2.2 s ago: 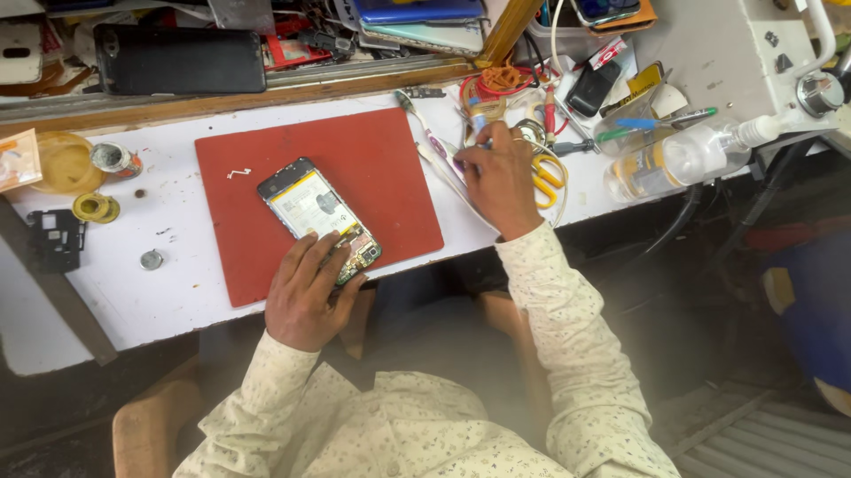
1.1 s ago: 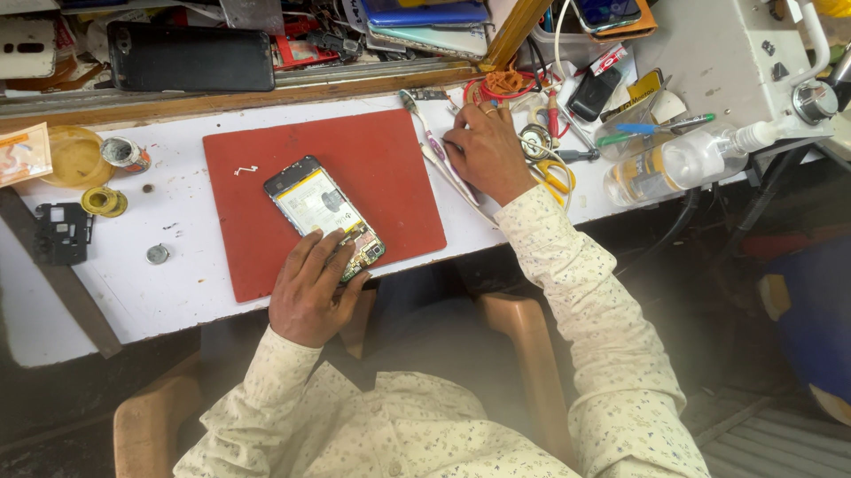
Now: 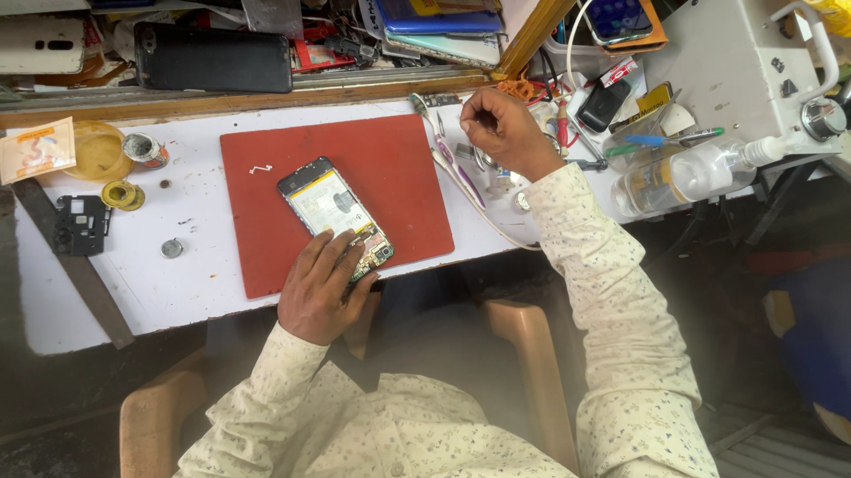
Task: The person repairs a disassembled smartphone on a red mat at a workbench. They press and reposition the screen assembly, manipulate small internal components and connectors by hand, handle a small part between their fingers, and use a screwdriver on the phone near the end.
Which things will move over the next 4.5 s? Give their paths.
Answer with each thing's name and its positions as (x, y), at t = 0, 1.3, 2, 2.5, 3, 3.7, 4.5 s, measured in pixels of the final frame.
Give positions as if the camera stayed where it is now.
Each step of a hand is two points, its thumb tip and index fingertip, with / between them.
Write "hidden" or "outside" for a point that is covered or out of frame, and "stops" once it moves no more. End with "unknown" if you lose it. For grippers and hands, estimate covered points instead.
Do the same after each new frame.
opened smartphone: (335, 220) (342, 231) (340, 231) (346, 234) (343, 231) (319, 213) (319, 213)
small thin metal blade: hidden hidden (441, 115) (441, 119) (436, 119) (363, 261) (176, 334)
left hand: (371, 273)/(359, 245) (377, 287)/(366, 259) (376, 286)/(364, 257) (381, 287)/(370, 260) (378, 284)/(367, 256) (365, 273)/(357, 252) (174, 344)/(164, 335)
right hand: (464, 129)/(469, 125) (447, 127)/(442, 106) (446, 132)/(448, 107) (447, 129)/(446, 104) (444, 128)/(435, 102) (375, 260)/(374, 228) (189, 330)/(192, 340)

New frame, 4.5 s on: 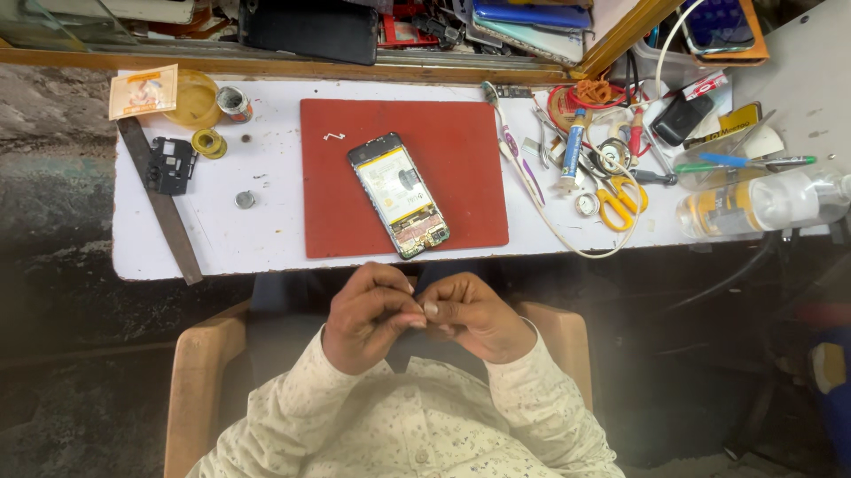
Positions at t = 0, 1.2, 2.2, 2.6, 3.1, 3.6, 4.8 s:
opened smartphone: (398, 194) (398, 194) (468, 165) (437, 172) (410, 159) (430, 154) (447, 154)
small thin metal blade: (420, 308) (468, 326) (548, 200) (523, 224) (502, 215) (514, 211) (484, 193)
phone circuit board: (420, 234) (420, 234) (420, 234) (420, 234) (420, 234) (461, 186) (472, 189)
left hand: (423, 319)/(415, 307) (463, 318)/(454, 319) (468, 211)/(461, 204) (441, 221)/(432, 209) (433, 218)/(425, 190) (461, 204)/(457, 193) (477, 193)/(470, 176)
right hand: (431, 306)/(426, 317) (471, 331)/(464, 322) (550, 211)/(554, 203) (532, 232)/(532, 225) (509, 217)/(508, 213) (520, 218)/(520, 207) (489, 184)/(493, 179)

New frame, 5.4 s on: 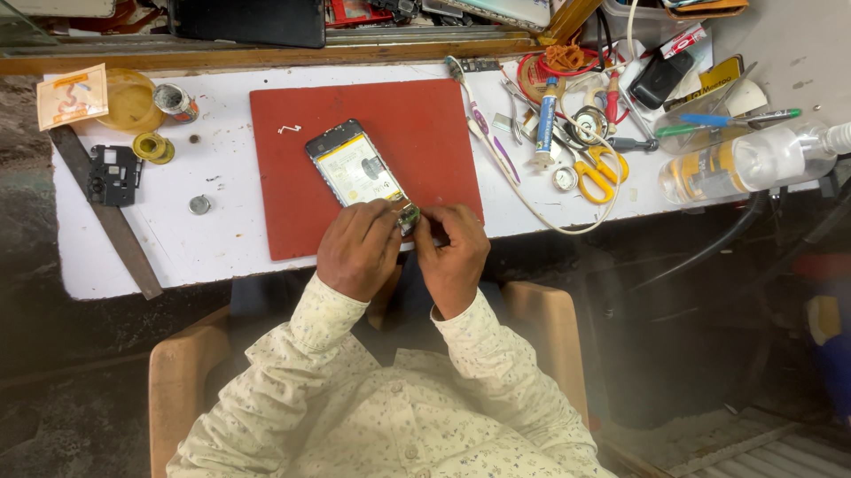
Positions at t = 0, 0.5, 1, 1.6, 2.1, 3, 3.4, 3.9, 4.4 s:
opened smartphone: (362, 182) (384, 174) (374, 173) (362, 165) (358, 164) (357, 161) stops
small thin metal blade: (404, 212) (434, 209) (419, 206) (407, 199) (404, 199) (404, 195) (402, 192) stops
left hand: (397, 224)/(395, 213) (409, 212)/(405, 204) (395, 209)/(388, 203) (387, 201)/(377, 196) (385, 200)/(374, 197) (384, 197)/(372, 194) stops
right hand: (420, 215)/(426, 210) (437, 207)/(443, 203) (423, 206)/(425, 202) (410, 198)/(415, 195) (409, 197)/(414, 196) (408, 193)/(413, 191) (406, 192)/(411, 190) (411, 188)/(414, 187) (413, 187)/(416, 187)

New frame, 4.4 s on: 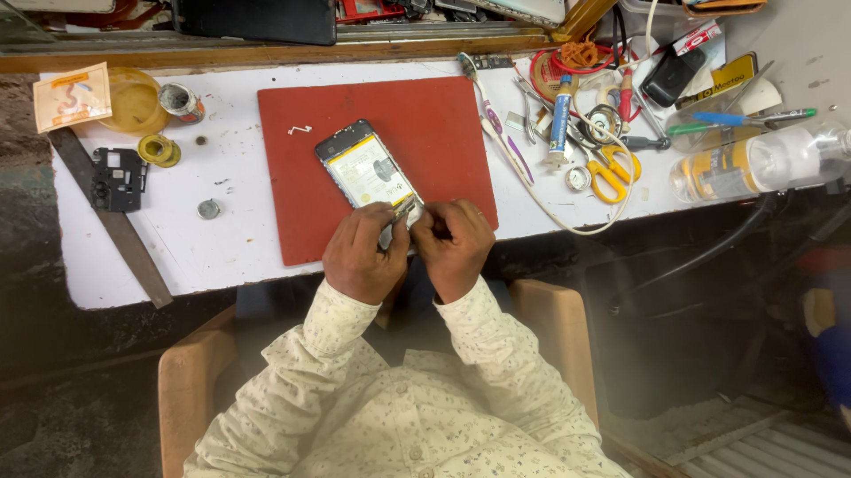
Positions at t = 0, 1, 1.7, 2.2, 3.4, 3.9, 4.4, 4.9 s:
opened smartphone: (371, 182) (373, 177) (372, 175) (370, 174) (369, 168) stops
left hand: (402, 218)/(390, 216) (402, 212)/(390, 210) (402, 210)/(390, 207) (401, 210)/(391, 207) (399, 205)/(387, 202) stops

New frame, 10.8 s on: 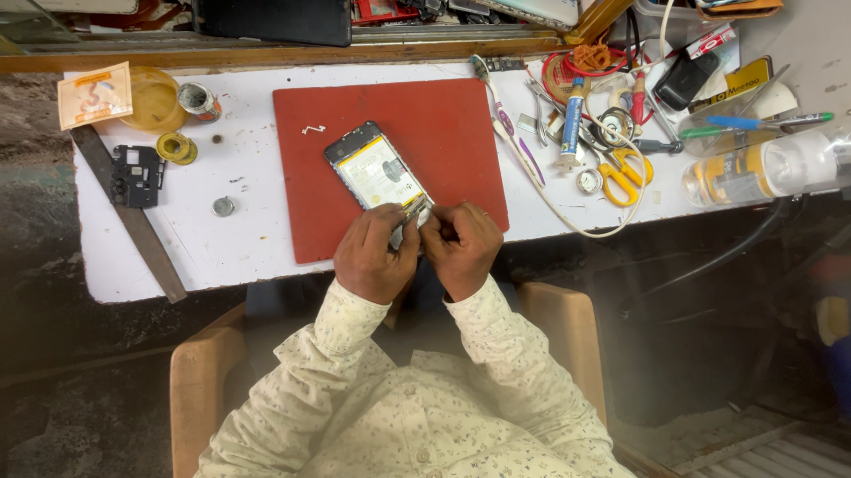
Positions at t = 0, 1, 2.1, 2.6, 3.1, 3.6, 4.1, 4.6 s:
right hand: (431, 212)/(441, 219) (435, 213)/(441, 218) (448, 208)/(444, 197) stops

